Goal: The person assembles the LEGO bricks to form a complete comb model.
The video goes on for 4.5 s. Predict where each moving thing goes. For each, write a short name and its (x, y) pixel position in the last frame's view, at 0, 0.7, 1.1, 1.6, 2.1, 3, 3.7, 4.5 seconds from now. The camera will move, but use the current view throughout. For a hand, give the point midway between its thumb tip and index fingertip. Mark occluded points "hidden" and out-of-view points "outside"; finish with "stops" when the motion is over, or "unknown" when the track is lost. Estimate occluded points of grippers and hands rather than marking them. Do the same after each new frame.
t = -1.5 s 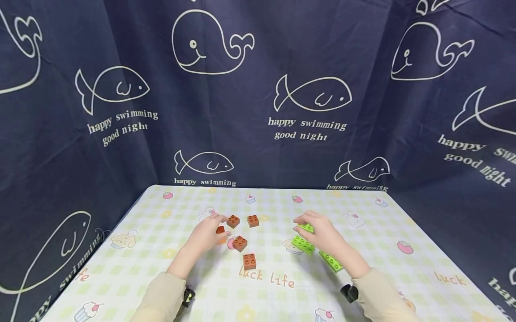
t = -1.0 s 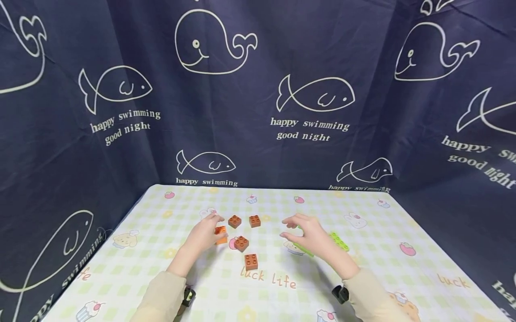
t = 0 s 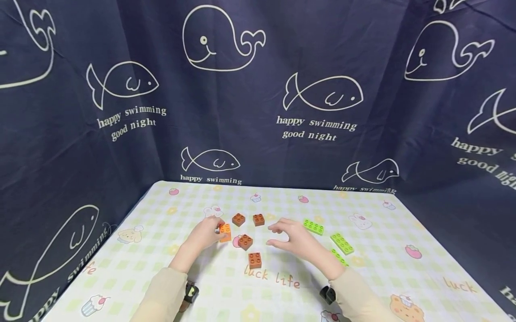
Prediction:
orange square brick: (225, 233) (225, 232) (225, 232) (224, 232) (225, 236) (237, 245) (248, 248) (267, 248)
brown square brick: (255, 260) (255, 260) (255, 260) (255, 260) (255, 260) (267, 249) (281, 244) (295, 243)
left hand: (230, 232) (229, 232) (228, 233) (228, 233) (229, 238) (242, 246) (252, 247) (273, 249)
right hand: (272, 238) (261, 247) (258, 253) (257, 260) (258, 262) (271, 253) (285, 246) (300, 246)

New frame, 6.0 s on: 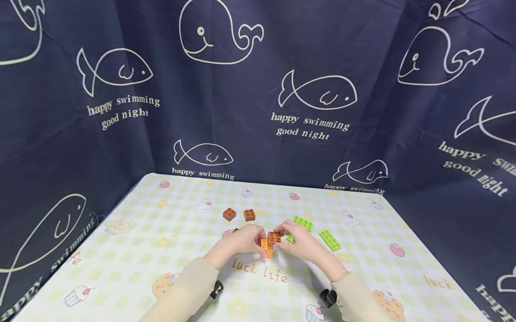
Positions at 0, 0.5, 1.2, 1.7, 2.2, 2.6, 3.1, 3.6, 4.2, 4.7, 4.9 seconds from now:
right hand: (279, 240) (274, 242) (271, 243) (270, 245) (269, 244) (271, 244) (275, 243) (285, 240) (299, 239) (307, 238) (311, 239)

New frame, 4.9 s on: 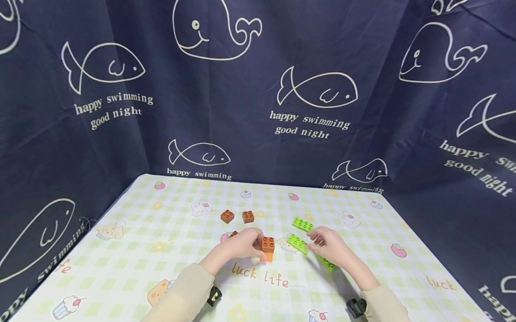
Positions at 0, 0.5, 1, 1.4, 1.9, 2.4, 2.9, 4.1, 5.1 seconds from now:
lime green rectangular plate: (327, 263) (327, 263) (327, 263) (328, 261) (327, 260) (326, 258) (325, 257) (322, 245) (308, 233)
right hand: (312, 242) (317, 247) (323, 252) (327, 256) (328, 258) (327, 259) (327, 259) (325, 245) (310, 232)

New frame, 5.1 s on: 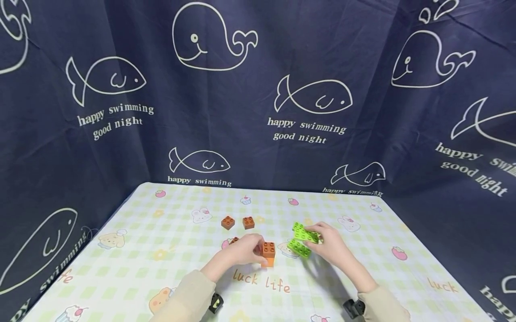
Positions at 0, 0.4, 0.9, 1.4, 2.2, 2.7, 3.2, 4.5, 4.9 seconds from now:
lime green rectangular plate: (306, 236) (299, 235) (289, 235) (280, 239) (277, 243) stops
right hand: (310, 236) (302, 235) (291, 236) (283, 240) (280, 244) (277, 246) stops

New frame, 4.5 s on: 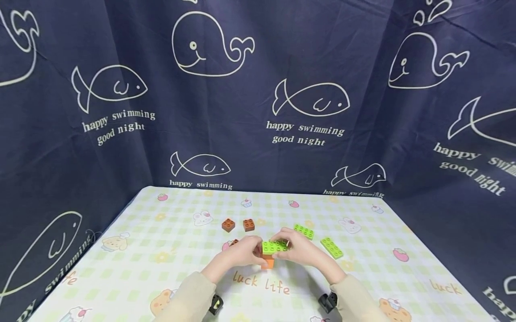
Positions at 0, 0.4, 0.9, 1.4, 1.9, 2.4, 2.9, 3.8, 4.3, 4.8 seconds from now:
brown square brick: (234, 242) (234, 242) (234, 242) (234, 242) (234, 242) (237, 246) (239, 247) (247, 242) (252, 237) (257, 235)
left hand: (270, 261) (270, 261) (271, 259) (261, 248) (251, 247) (243, 249) (243, 249) (252, 244) (258, 239) (262, 238)

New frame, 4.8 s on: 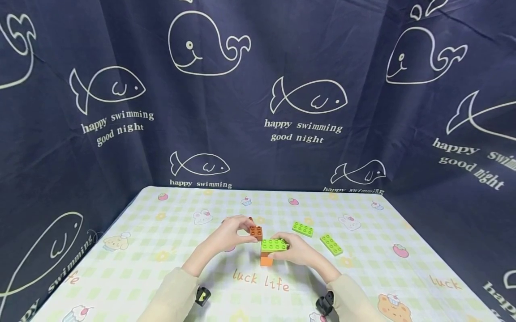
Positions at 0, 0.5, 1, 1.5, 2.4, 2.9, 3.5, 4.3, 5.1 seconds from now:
brown square brick: (256, 233) (262, 236) (265, 238) stops
left hand: (261, 235) (268, 239) (272, 240) (273, 241) stops
right hand: (273, 250) (273, 250) (273, 251) (273, 251) (272, 250) (273, 250) (274, 250) (293, 244) (303, 246)

